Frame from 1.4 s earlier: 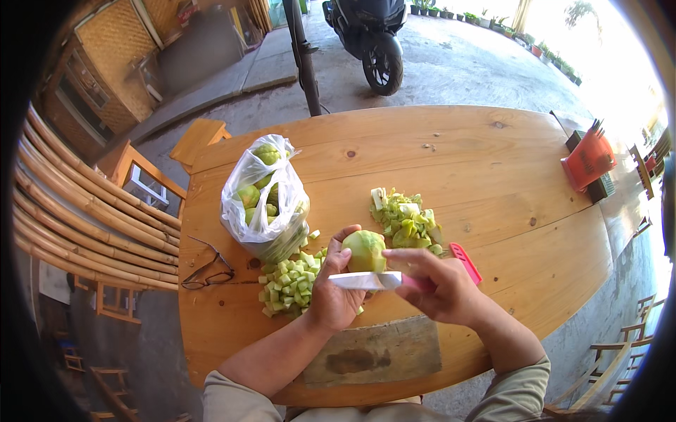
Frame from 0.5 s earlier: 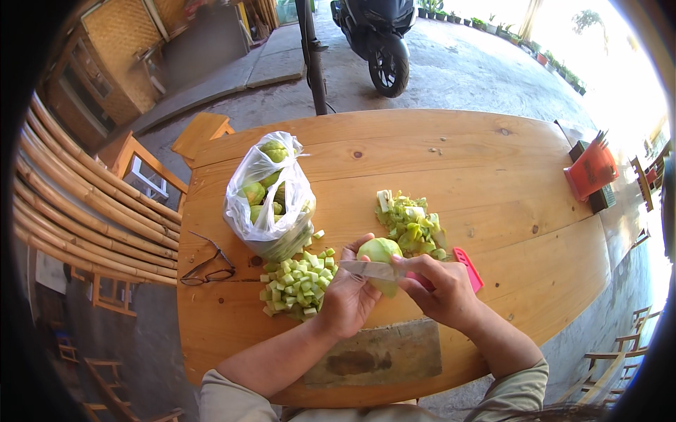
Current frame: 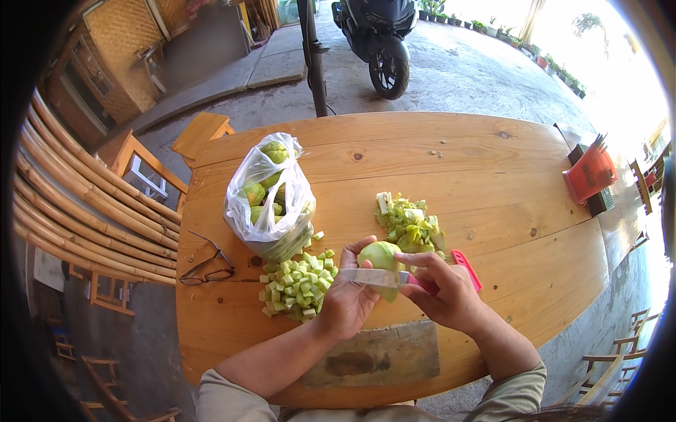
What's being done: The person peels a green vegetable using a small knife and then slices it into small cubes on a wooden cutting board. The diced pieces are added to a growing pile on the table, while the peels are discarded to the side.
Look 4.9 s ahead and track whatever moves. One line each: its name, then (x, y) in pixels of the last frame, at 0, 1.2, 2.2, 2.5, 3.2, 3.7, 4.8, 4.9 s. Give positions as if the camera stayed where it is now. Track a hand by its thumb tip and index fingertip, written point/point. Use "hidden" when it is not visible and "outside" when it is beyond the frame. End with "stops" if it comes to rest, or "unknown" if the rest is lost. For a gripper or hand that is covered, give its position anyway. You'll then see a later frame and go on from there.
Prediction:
green chayote vegetable: (380, 264) (387, 278) (383, 279) (386, 282) (368, 259) (372, 262) (382, 270) (382, 270)
small knife with pink handle: (392, 279) (393, 281) (396, 283) (402, 273) (423, 224) (426, 227) (400, 290) (400, 291)
left hand: (364, 260)/(371, 238) (378, 285)/(379, 249) (374, 288)/(363, 242) (376, 291)/(365, 241) (366, 274)/(345, 229) (384, 289)/(358, 242) (397, 303)/(377, 244) (397, 304)/(377, 245)
right hand: (401, 292)/(399, 257) (401, 295)/(413, 273) (409, 291)/(411, 275) (414, 282)/(409, 265) (438, 246)/(420, 227) (438, 245)/(442, 228) (409, 302)/(400, 263) (408, 300)/(398, 266)

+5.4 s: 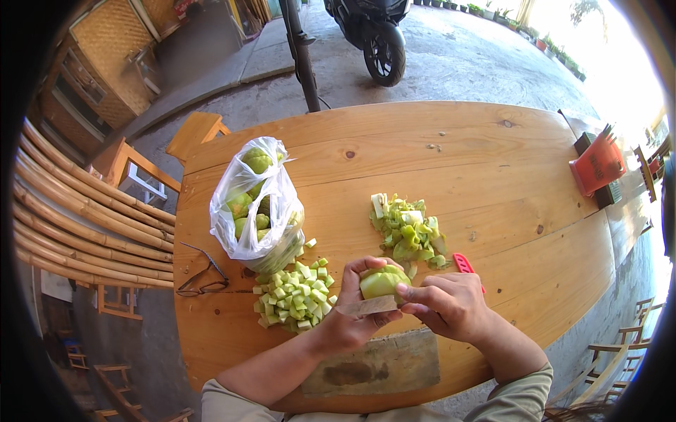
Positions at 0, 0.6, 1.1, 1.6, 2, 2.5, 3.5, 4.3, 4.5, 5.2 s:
green chayote vegetable: (384, 285) (385, 291) (388, 291) (390, 301) (392, 304) (382, 285) (365, 271) (362, 281) (364, 277) (370, 278)
small knife with pink handle: (391, 303) (397, 310) (392, 307) (397, 324) (398, 325) (407, 271) (412, 243) (406, 272) (389, 302) (387, 305)
left hand: (402, 319)/(381, 265) (403, 324)/(384, 266) (406, 323)/(387, 273) (402, 334)/(390, 280) (404, 340)/(393, 285) (394, 304)/(365, 250) (387, 289)/(350, 240) (342, 270)/(362, 254) (345, 271)/(363, 253) (346, 269)/(370, 257)
right hand: (402, 312)/(395, 287) (410, 319)/(403, 286) (409, 314)/(406, 292) (411, 330)/(415, 306) (411, 331)/(417, 301) (414, 287)/(420, 262) (421, 261)/(418, 233) (413, 291)/(420, 269) (405, 315)/(407, 288) (399, 316)/(393, 282)

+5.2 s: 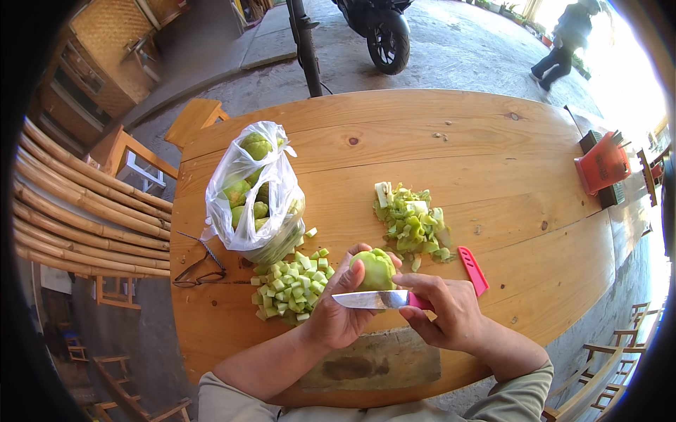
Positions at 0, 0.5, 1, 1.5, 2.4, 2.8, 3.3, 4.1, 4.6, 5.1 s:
green chayote vegetable: (373, 271) (375, 277) (379, 288) (377, 290) (372, 279) (369, 279) (365, 281) (369, 284) (369, 289) (372, 294)
small knife with pink handle: (390, 300) (391, 300) (391, 300) (393, 312) (407, 248) (411, 241) (415, 235) (381, 311) stops
left hand: (348, 261)/(373, 249) (357, 265)/(372, 253) (367, 280)/(375, 261) (371, 299)/(372, 260) (370, 272)/(359, 245) (359, 268)/(360, 247) (339, 255)/(367, 257) (340, 263)/(366, 262) (349, 269)/(364, 267) (355, 271)/(369, 270)
right hand: (402, 311)/(398, 276) (401, 311)/(398, 280) (398, 313)/(408, 283) (402, 320)/(393, 263) (414, 266)/(417, 250) (418, 257)/(423, 240) (423, 256)/(430, 240) (393, 319)/(395, 296) (392, 321)/(389, 279) (393, 320)/(392, 287)

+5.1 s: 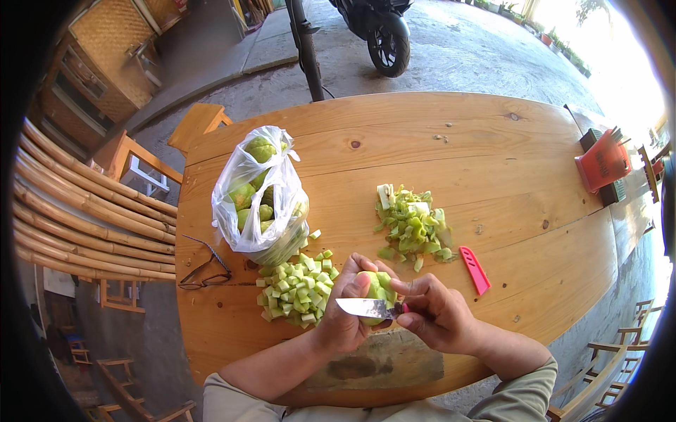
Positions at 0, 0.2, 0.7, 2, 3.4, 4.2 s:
small knife with pink handle: (386, 309) (386, 310) (388, 310) (419, 246) (405, 307) (394, 301)
left hand: (357, 271)/(371, 270) (362, 274)/(372, 270) (368, 277)/(374, 265) (387, 304)/(368, 252) (405, 308)/(373, 268) (407, 307)/(377, 260)
right hand: (396, 319)/(394, 287) (395, 321)/(395, 290) (398, 321)/(396, 291) (432, 264)/(430, 227) (415, 317)/(404, 272) (404, 314)/(399, 284)

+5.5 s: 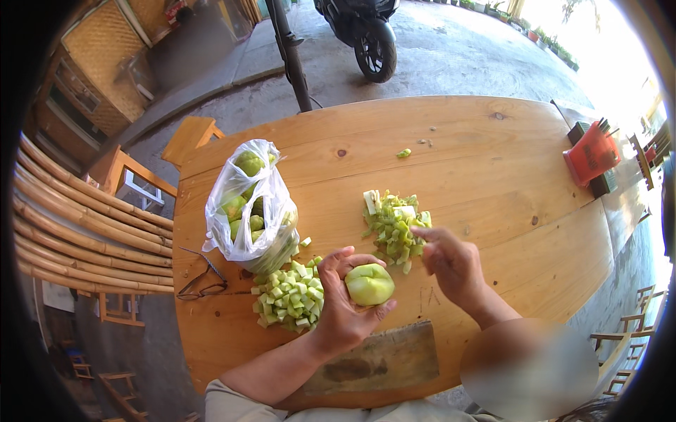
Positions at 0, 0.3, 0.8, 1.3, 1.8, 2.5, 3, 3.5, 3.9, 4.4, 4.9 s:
green chayote vegetable: (369, 285) (363, 282) (358, 291) (363, 293) (368, 292) (371, 294) (372, 295) (368, 282) (364, 271) (364, 269) (387, 288)
small knife with pink handle: (420, 234) (428, 173) (401, 159) (403, 242) (399, 261) (396, 278) (387, 284) (406, 239) (390, 263) (402, 236) (416, 239)
left hand: (394, 304)/(352, 248) (389, 304)/(344, 244) (387, 315)/(337, 248) (386, 316)/(344, 249) (388, 311)/(349, 249) (388, 313)/(352, 249) (390, 316)/(358, 249) (386, 306)/(352, 236) (385, 290)/(342, 234) (379, 286)/(343, 233) (382, 298)/(381, 256)
right hand: (422, 250)/(417, 232) (424, 186)/(421, 162) (408, 176)/(401, 152) (417, 256)/(424, 243) (414, 271)/(419, 268) (410, 282)/(417, 285) (400, 291)/(405, 290) (417, 248)/(419, 258) (406, 270)/(411, 271) (419, 250)/(426, 251) (430, 256)/(433, 254)

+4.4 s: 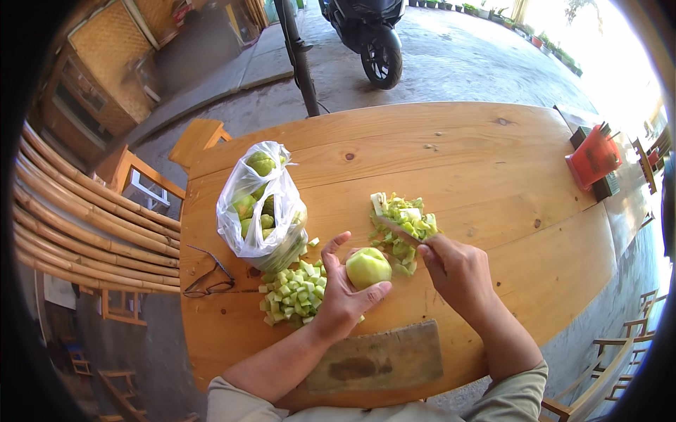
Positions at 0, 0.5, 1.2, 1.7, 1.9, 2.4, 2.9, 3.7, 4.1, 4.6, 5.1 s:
green chayote vegetable: (369, 268) (392, 285) (379, 360) (376, 361) (375, 361) (377, 363) (377, 362) (375, 361) (360, 365) stops
small knife with pink handle: (407, 236) (420, 239) (423, 354) (404, 374) (406, 372) (399, 368) (392, 359) (405, 364) (396, 374) (388, 383) (383, 384)
left hand: (384, 285)/(349, 233) (387, 294)/(386, 255) (384, 372)/(376, 352) (382, 373)/(372, 355) (381, 373)/(370, 355) (379, 374)/(373, 359) (374, 371)/(372, 357) (364, 372)/(353, 359) (369, 379)/(346, 359) stops
right hand: (423, 250)/(430, 251) (434, 256)/(437, 254) (432, 369)/(434, 349) (412, 387)/(416, 380) (413, 386)/(418, 380) (413, 390)/(415, 387) (404, 382)/(405, 381) (411, 376)/(419, 382) (406, 387)/(410, 385) (404, 399)/(401, 386) (399, 408)/(399, 387)

